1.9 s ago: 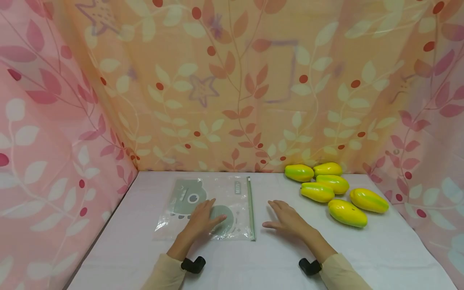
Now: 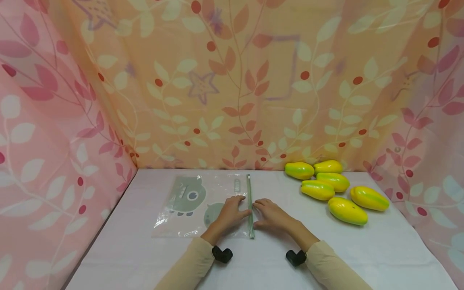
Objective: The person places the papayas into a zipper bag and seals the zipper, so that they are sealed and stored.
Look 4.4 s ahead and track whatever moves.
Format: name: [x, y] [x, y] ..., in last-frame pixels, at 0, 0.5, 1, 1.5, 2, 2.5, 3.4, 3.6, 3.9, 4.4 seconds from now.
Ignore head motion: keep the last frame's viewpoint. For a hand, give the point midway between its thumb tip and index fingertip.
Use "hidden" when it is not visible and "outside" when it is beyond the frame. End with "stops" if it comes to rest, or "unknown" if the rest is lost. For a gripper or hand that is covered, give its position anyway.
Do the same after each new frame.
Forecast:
right hand: [252, 216] [250, 217] [249, 217] [249, 218] [249, 218] [249, 218] [260, 213] [267, 210] [278, 204] [299, 197]

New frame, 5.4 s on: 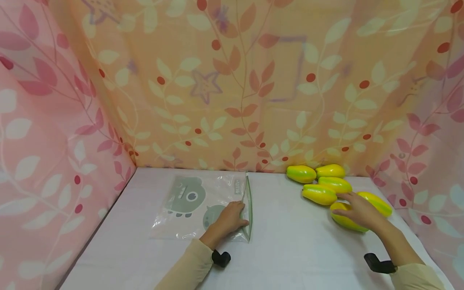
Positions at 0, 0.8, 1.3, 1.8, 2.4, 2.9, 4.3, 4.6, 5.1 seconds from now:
yellow-green papaya: [350, 217] [350, 220] [350, 219] [350, 220] [344, 218] [335, 213] [305, 205] [301, 205] [298, 205]
right hand: [334, 206] [343, 213] [343, 212] [348, 213] [342, 213] [333, 207] [303, 199] [299, 199] [296, 199]

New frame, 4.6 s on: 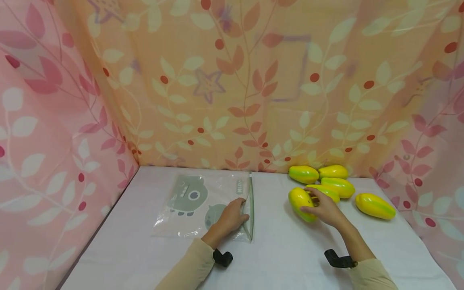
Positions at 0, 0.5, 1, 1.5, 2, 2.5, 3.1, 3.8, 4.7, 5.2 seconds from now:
yellow-green papaya: [303, 205] [300, 205] [301, 206] [296, 206] [293, 207] [294, 208] [288, 206] [263, 199] [255, 195] [256, 196]
right hand: [301, 199] [298, 199] [299, 200] [294, 200] [292, 200] [292, 201] [286, 200] [260, 193] [250, 189] [254, 190]

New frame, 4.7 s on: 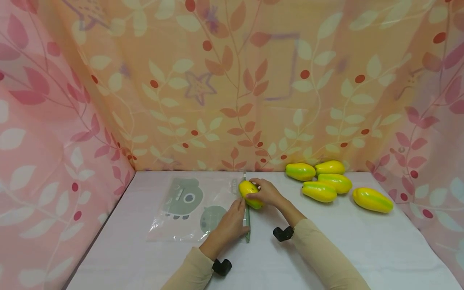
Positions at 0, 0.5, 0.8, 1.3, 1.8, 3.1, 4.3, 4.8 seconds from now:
yellow-green papaya: [252, 195] [253, 196] [252, 195] [248, 194] [249, 194] [243, 194] [237, 191] [234, 187]
left hand: [246, 215] [245, 214] [245, 214] [245, 210] [246, 209] [237, 209] [241, 207] [243, 207]

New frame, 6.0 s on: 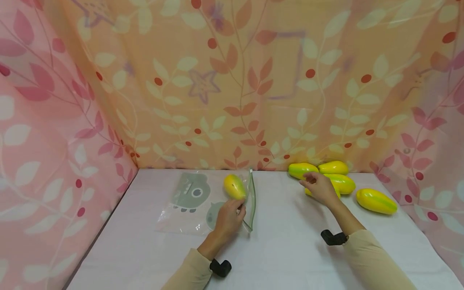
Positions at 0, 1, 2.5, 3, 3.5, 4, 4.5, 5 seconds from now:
yellow-green papaya: [323, 190] [322, 192] [292, 202] [273, 206] [266, 211] [262, 213] [257, 214] [254, 212]
right hand: [302, 180] [327, 194] [295, 200] [275, 203] [266, 207] [263, 210] [258, 210] [262, 209]

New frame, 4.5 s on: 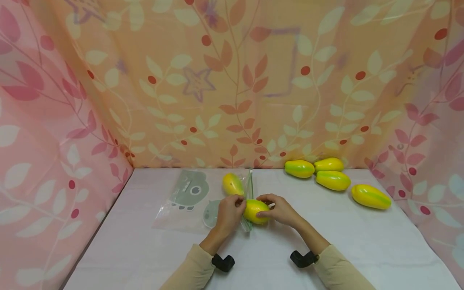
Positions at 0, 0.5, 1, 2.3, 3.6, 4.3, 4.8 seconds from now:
yellow-green papaya: [254, 212] [250, 211] [244, 209] [229, 208] stops
right hand: [255, 208] [259, 207] [257, 207] [260, 207] [297, 172] [300, 166] [301, 168]

